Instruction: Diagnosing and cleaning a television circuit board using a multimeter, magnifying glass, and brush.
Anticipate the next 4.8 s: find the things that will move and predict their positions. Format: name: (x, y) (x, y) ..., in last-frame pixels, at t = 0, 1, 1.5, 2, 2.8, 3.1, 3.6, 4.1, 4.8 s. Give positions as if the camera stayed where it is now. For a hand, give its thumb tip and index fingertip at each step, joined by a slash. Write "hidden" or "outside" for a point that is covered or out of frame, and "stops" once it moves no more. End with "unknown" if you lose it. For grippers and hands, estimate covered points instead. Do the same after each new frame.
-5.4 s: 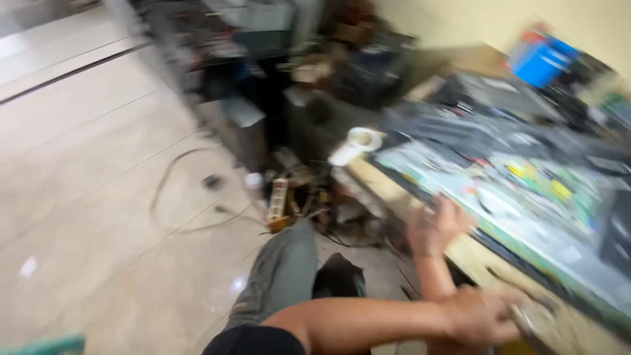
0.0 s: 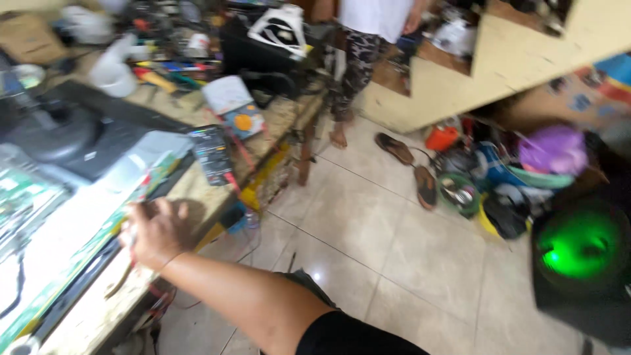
red and grey multimeter probe: (136, 209) (134, 222) stops
left hand: (61, 331)/(22, 327) outside outside outside outside outside outside outside outside
right hand: (125, 232)/(129, 209) (122, 236)/(120, 220) (126, 234)/(125, 219) (125, 234)/(124, 220) (125, 235)/(123, 221) (124, 236)/(122, 223) (125, 235)/(124, 222) (126, 233)/(125, 220) (129, 237)/(126, 226)

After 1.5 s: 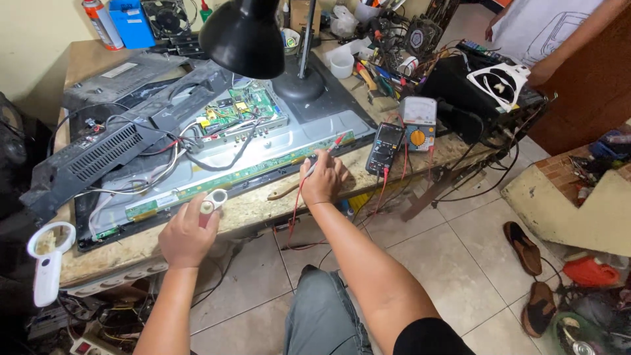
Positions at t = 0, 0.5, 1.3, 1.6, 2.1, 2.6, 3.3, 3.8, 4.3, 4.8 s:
small white and red loupe magnifier: (210, 204) (210, 205) (210, 204) (209, 205) (210, 204) (211, 204) (210, 204) (157, 240) (189, 336) (188, 335)
left hand: (218, 212)/(205, 195) (217, 211)/(205, 194) (218, 212)/(204, 193) (218, 212)/(204, 194) (219, 212)/(203, 194) (218, 211)/(203, 194) (217, 214)/(201, 197) (169, 248)/(163, 240) (193, 337)/(200, 337) (201, 330)/(192, 328)
right hand: (307, 163)/(315, 153) (307, 163)/(314, 153) (306, 164)/(313, 154) (305, 164)/(313, 154) (307, 164)/(313, 154) (307, 163)/(314, 154) (307, 166)/(313, 158) (307, 168)/(309, 162) (311, 166)/(315, 155) (320, 188)/(312, 177)

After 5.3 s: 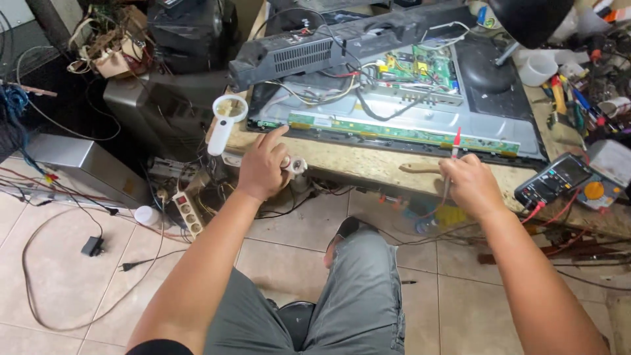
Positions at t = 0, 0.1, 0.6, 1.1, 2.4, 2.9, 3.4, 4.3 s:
small white and red loupe magnifier: (293, 166) (291, 159) (293, 152) (294, 152) (278, 135) (331, 181) (344, 210) (275, 133)
red and grey multimeter probe: (454, 160) (456, 153) hidden hidden (476, 169) (418, 233) (406, 266) (362, 134)
left hand: (287, 164)/(280, 158) (287, 161)/(278, 154) (291, 157)/(282, 146) (293, 162)/(286, 141) (294, 135)/(281, 139) (362, 187)/(345, 192) (380, 222)/(363, 224) (284, 134)/(267, 121)
right hand: (452, 179)/(447, 175) (450, 176)/(447, 170) (318, 122)/(313, 119) (293, 117)/(296, 115) (451, 183)/(458, 170) (407, 240)/(407, 220) (402, 275)/(398, 257) (354, 129)/(353, 122)

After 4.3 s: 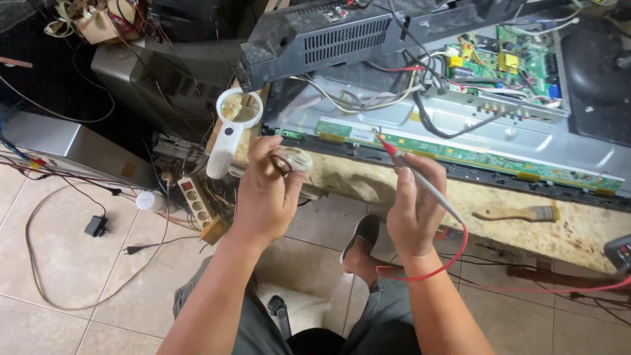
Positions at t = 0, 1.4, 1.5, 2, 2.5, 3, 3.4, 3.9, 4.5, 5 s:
small white and red loupe magnifier: (290, 162) (316, 125) stops
red and grey multimeter probe: (419, 178) (382, 148) (379, 147) (368, 140) (362, 141) (362, 142) (364, 146) (365, 147) (368, 154) (369, 156)
left hand: (302, 164)/(280, 143) (311, 135)/(303, 118) (311, 133)/(308, 118) (311, 133)/(307, 119) (312, 137)/(310, 121) (311, 137)/(310, 121) (310, 136)/(310, 120) (309, 135)/(310, 120) (309, 136)/(308, 122) (308, 139)/(309, 125)
right hand: (407, 171)/(406, 158) (369, 141)/(381, 134) (369, 141)/(379, 136) (357, 132)/(367, 137) (353, 135)/(362, 137) (349, 134)/(357, 140) (350, 139)/(359, 145) (352, 140)/(361, 145) (358, 149)/(369, 147) (357, 150)/(368, 149)

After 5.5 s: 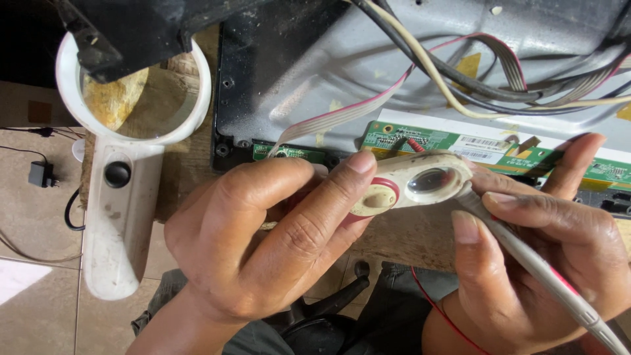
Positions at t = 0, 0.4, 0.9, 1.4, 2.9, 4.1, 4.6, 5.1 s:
red and grey multimeter probe: (512, 243) (512, 244) (515, 244) (516, 243) (424, 267) (426, 266) (428, 267) (431, 268)
left hand: (366, 213)/(360, 161) (374, 206)/(361, 163) (371, 206)/(361, 163) (371, 204)/(361, 163) (364, 198)/(361, 166) (372, 200)/(370, 163) stops
right hand: (471, 204)/(506, 213) (473, 203)/(499, 215) (475, 201)/(501, 214) (477, 202)/(501, 212) (400, 234)/(431, 240) (402, 236)/(432, 239) (405, 233)/(430, 242) (410, 233)/(432, 243)

